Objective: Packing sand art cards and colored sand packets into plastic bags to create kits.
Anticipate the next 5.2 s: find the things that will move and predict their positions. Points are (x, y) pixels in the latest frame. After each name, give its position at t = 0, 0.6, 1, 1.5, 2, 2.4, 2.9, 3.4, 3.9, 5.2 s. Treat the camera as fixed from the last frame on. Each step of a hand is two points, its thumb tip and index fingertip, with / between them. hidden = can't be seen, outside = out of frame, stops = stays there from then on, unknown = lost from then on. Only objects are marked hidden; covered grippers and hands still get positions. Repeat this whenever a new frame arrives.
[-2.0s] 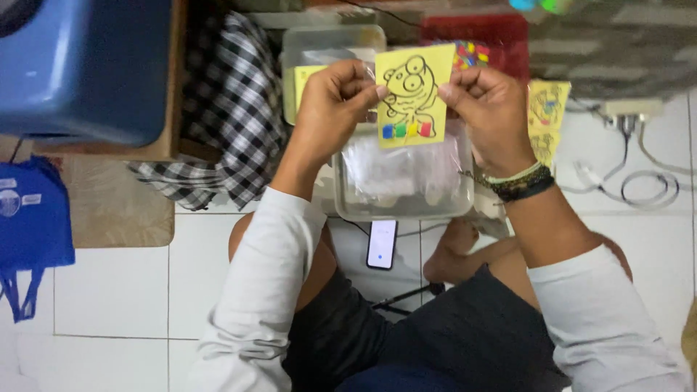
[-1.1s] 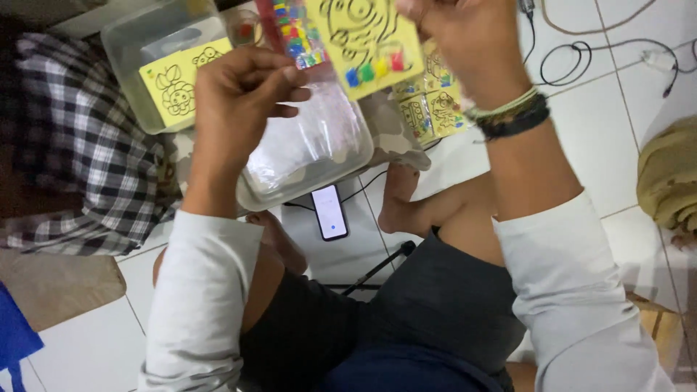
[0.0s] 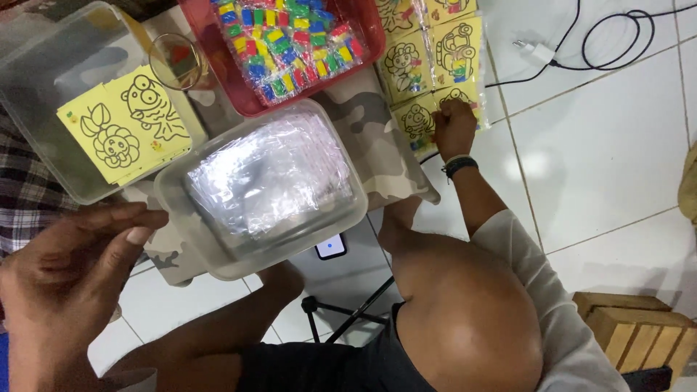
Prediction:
clear plastic bag: hidden hidden hidden hidden (252, 166) (128, 248) (123, 244) (144, 191) (148, 232) (144, 164)
left hand: (141, 233)/(132, 220) (148, 233)/(142, 217) (184, 220)/(180, 200) (241, 175)/(240, 163) (227, 188)/(229, 183) (119, 268)/(113, 260) (102, 266)/(119, 258) (53, 219)/(59, 195) (154, 252)/(106, 184) (143, 206)/(137, 174)
right hand: (439, 115)/(441, 113) (407, 127)/(414, 122) (424, 101)/(428, 111) (244, 173)/(222, 159) (247, 198)/(246, 172) (176, 267)/(85, 200) (159, 276)/(117, 223) (201, 133)/(211, 126) (169, 210)/(167, 213) (175, 197)/(173, 175)

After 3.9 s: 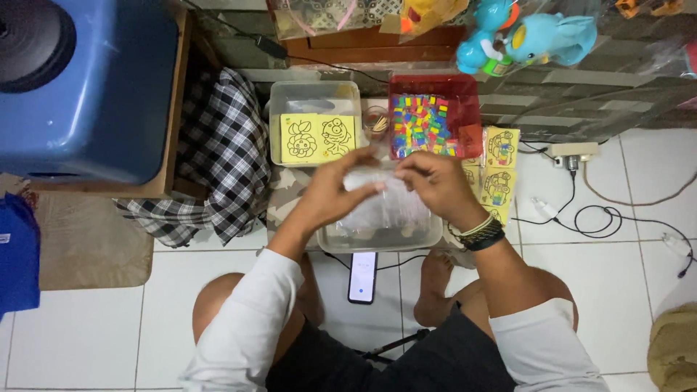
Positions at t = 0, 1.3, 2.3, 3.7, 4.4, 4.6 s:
clear plastic bag: (379, 181) (391, 150) (272, 102) (273, 100) (265, 101) (266, 102)
left hand: (383, 189)/(376, 150) (375, 170)/(375, 155) (264, 103)/(261, 94) (265, 102)/(264, 91) (260, 103)/(258, 92) (260, 103)/(258, 93)
right hand: (397, 173)/(396, 174) (394, 171)/(398, 161) (322, 161)/(313, 129) (309, 135)/(293, 117) (297, 99)/(287, 98) (298, 103)/(288, 102)

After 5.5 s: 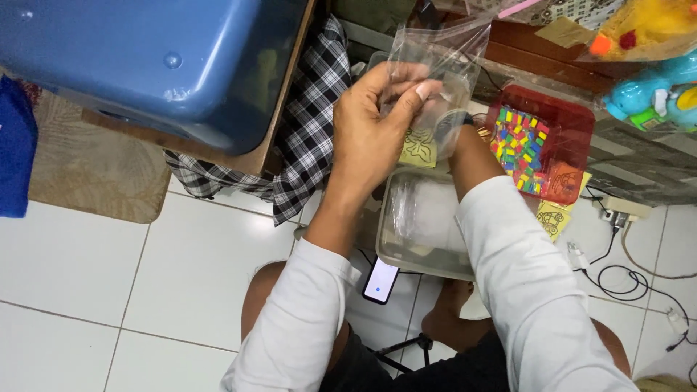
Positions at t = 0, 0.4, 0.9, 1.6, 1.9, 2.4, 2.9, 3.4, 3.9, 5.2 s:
clear plastic bag: (436, 87) (436, 88) (441, 82) (447, 99) (448, 111) (473, 147) (490, 182) (499, 190) (517, 188) (508, 185)
yellow flower card: hidden hidden hidden (522, 256) (529, 147) (592, 155) (570, 157) (542, 181) (510, 191) (492, 201)
left hand: (430, 92)/(425, 74) (430, 93)/(426, 75) (437, 86)/(429, 69) (440, 117)/(437, 100) (446, 130)/(448, 112) (458, 151)/(455, 134) (474, 193)/(479, 176) (476, 196)/(478, 179) (481, 196)/(481, 184) (479, 198)/(473, 197)
right hand: (417, 113)/(403, 107) (410, 92)/(395, 87) (405, 105)/(402, 105) (562, 239)/(559, 236) (543, 163)/(555, 173) (629, 164)/(642, 164) (607, 164)/(620, 161) (587, 171)/(596, 151) (568, 180)/(570, 176) (535, 177)/(534, 175)

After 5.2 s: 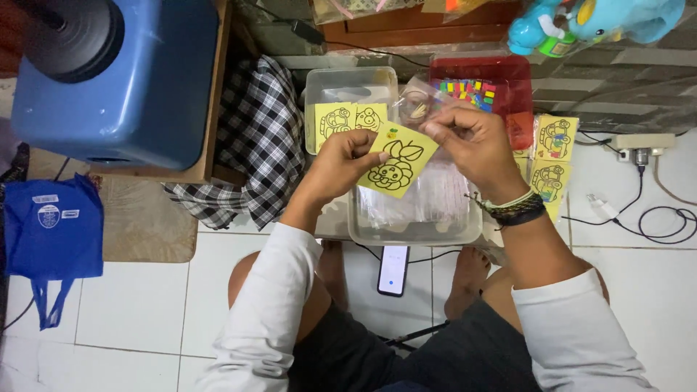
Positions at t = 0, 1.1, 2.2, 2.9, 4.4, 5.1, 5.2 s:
clear plastic bag: (405, 142) (402, 152) (399, 163) (374, 134) (368, 121) (391, 138) (392, 136)
yellow flower card: (397, 159) (391, 167) (387, 174) (364, 150) (360, 140) (379, 151) (381, 148)
strip of colored sand packets: hidden hidden hidden hidden (496, 93) (466, 102) (466, 103)
left hand: (387, 160)/(381, 161) (379, 158)/(388, 156) (388, 170)/(393, 156) (355, 143)/(353, 134) (351, 137)/(352, 125) (372, 138)/(359, 155) (375, 139)/(363, 153)
right hand: (423, 128)/(423, 127) (443, 140)/(439, 134) (420, 160)/(419, 159) (488, 132)/(482, 122) (508, 87)/(500, 73) (455, 121)/(463, 80) (462, 113)/(463, 82)

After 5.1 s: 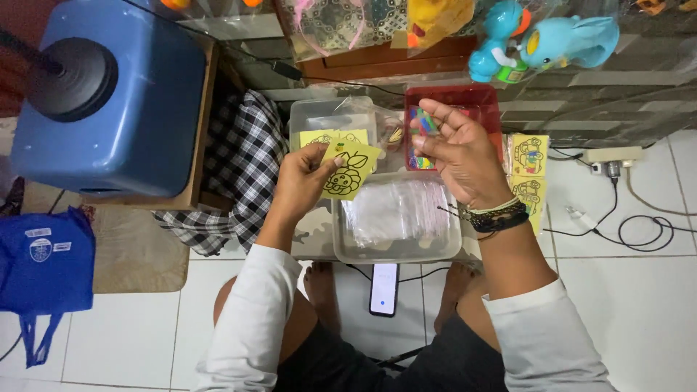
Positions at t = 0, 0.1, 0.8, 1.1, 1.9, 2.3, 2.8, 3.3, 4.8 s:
clear plastic bag: (359, 158) (360, 156) (361, 157) (364, 162) (366, 166) (368, 172) (373, 175) (375, 177) (378, 167)
yellow flower card: (348, 170) (350, 167) (350, 169) (355, 170) (356, 172) (360, 179) (366, 182) (366, 186) (367, 178)
strip of colored sand packets: (426, 123) (426, 124) (415, 146) (393, 164) (404, 144) (402, 159) (389, 167) (383, 181) (384, 172)
left hand: (341, 158)/(330, 175) (345, 159)/(334, 173) (342, 166)/(342, 156) (344, 170)/(349, 159) (346, 171)/(350, 158) (351, 181)/(359, 168) (356, 186)/(362, 173) (360, 183)/(362, 175) (361, 174)/(363, 164)
right hand: (416, 141)/(423, 104) (421, 133)/(422, 105) (418, 153)/(406, 144) (392, 167)/(389, 162) (406, 150)/(399, 142) (401, 163)/(396, 155) (398, 163)/(391, 163) (394, 171)/(391, 165) (391, 156)/(390, 153)

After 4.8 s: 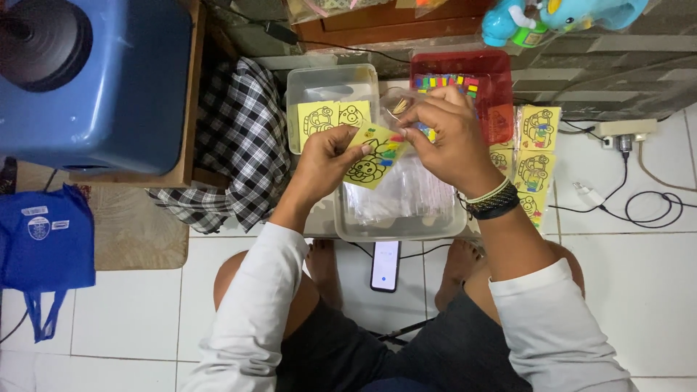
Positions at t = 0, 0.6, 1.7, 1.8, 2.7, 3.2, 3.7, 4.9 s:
clear plastic bag: (384, 144) (386, 141) (331, 99) (326, 99) (309, 91) (347, 111) (380, 135) (383, 141)
yellow flower card: (374, 156) (376, 154) (324, 120) (320, 120) (304, 112) (345, 126) (371, 145) (375, 153)
strip of colored sand packets: (391, 149) (395, 151) (328, 123) (324, 122) (309, 113) (351, 131) (376, 148) (384, 155)
small wooden stick: hidden hidden hidden hidden (386, 83) (419, 96) (415, 102) hidden
left hand: (366, 152)/(369, 140) (368, 147)/(372, 138) (308, 118)/(311, 108) (304, 117)/(309, 108) (286, 107)/(290, 96) (331, 121)/(333, 115) (362, 139)/(364, 131) (368, 144)/(369, 136)
right hand: (399, 132)/(399, 128) (404, 128)/(406, 126) (388, 99)/(393, 95) (387, 102)/(392, 94) (400, 80)/(402, 79) (440, 94)/(445, 91) (420, 95)/(424, 89) (389, 122)/(391, 118)

